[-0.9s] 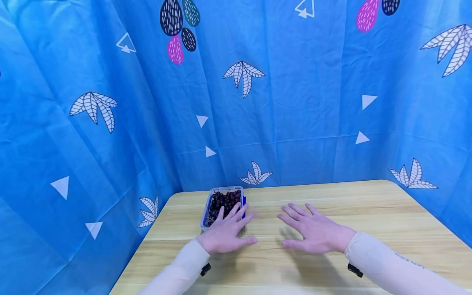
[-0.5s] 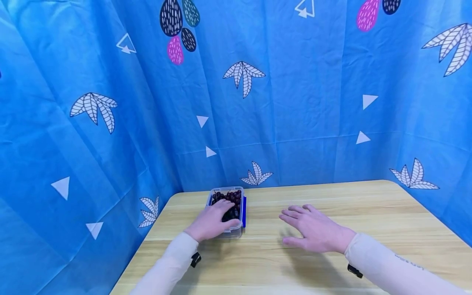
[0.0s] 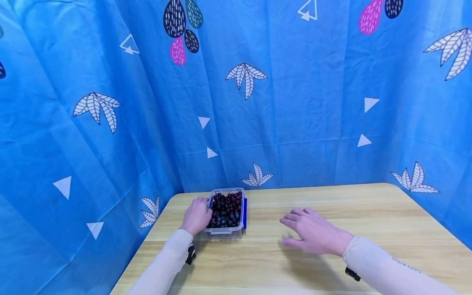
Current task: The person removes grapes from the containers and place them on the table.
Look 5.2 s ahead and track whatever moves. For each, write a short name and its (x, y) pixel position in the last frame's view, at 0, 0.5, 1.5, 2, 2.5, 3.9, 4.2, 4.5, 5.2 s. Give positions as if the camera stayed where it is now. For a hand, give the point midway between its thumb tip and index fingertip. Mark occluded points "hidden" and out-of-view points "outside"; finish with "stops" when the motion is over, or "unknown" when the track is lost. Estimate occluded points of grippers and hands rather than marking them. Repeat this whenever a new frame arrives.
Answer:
clear plastic container with blue clips: (226, 213) (226, 213) (227, 213) (228, 213) (231, 217) (248, 230) (251, 233) stops
bunch of black grapes: (224, 219) (224, 219) (225, 219) (225, 220) (229, 224) (246, 237) (250, 241) (252, 244) (250, 244)
bunch of red grapes: (234, 202) (234, 202) (234, 202) (235, 202) (239, 205) (257, 216) (261, 219) stops
left hand: (206, 206) (205, 207) (205, 207) (206, 207) (209, 210) (224, 223) (227, 226) (228, 228) (230, 217)
right hand: (278, 232) (264, 224) (237, 203) (238, 203) (241, 207) (260, 220) (263, 223) (265, 226) (265, 226)

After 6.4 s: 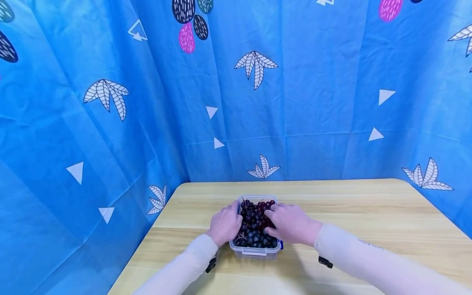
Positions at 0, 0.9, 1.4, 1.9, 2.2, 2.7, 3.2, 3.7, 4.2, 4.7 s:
right hand: (264, 224) (243, 240) (244, 243) (244, 243) (244, 243) (245, 242) (245, 240) (245, 237) (245, 233) (248, 227)

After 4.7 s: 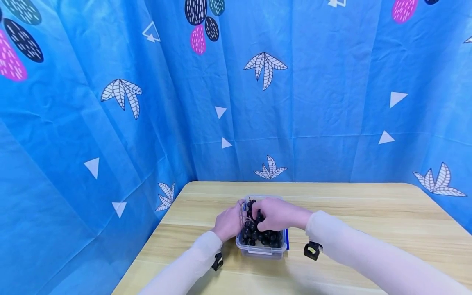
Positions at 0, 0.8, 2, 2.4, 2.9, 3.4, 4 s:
bunch of black grapes: (264, 231) (266, 222) (302, 222) (308, 227) (306, 230) (302, 225) (302, 226)
right hand: (255, 225) (260, 209) (299, 211) (304, 216) (302, 219) (296, 212) (295, 211)

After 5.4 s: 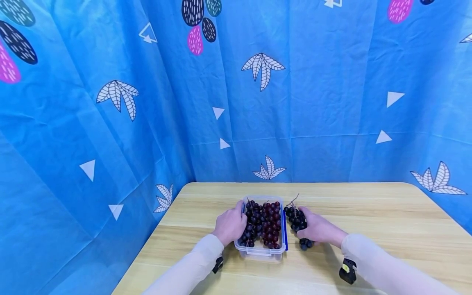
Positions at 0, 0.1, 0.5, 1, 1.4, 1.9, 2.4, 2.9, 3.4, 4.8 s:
right hand: (296, 221) (296, 222) (296, 222) (293, 215) (290, 218) (291, 215) (289, 213) (291, 217) (293, 217) (294, 214)

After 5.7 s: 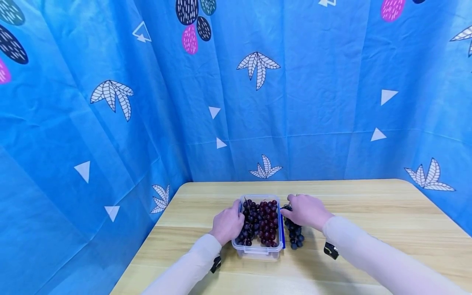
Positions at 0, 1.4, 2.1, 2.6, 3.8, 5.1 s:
right hand: (283, 209) (254, 206) (255, 210) stops

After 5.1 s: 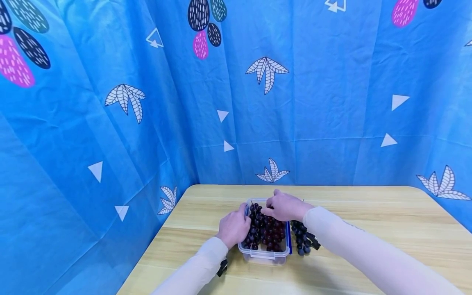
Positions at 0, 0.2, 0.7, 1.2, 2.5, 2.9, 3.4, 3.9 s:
bunch of red grapes: (274, 228) (273, 228) (274, 228) (275, 228) (278, 225) (283, 224) (284, 223) (286, 219)
right hand: (263, 214) (264, 216) (265, 221) (268, 219) (279, 217) (281, 214) (281, 212) (284, 207)

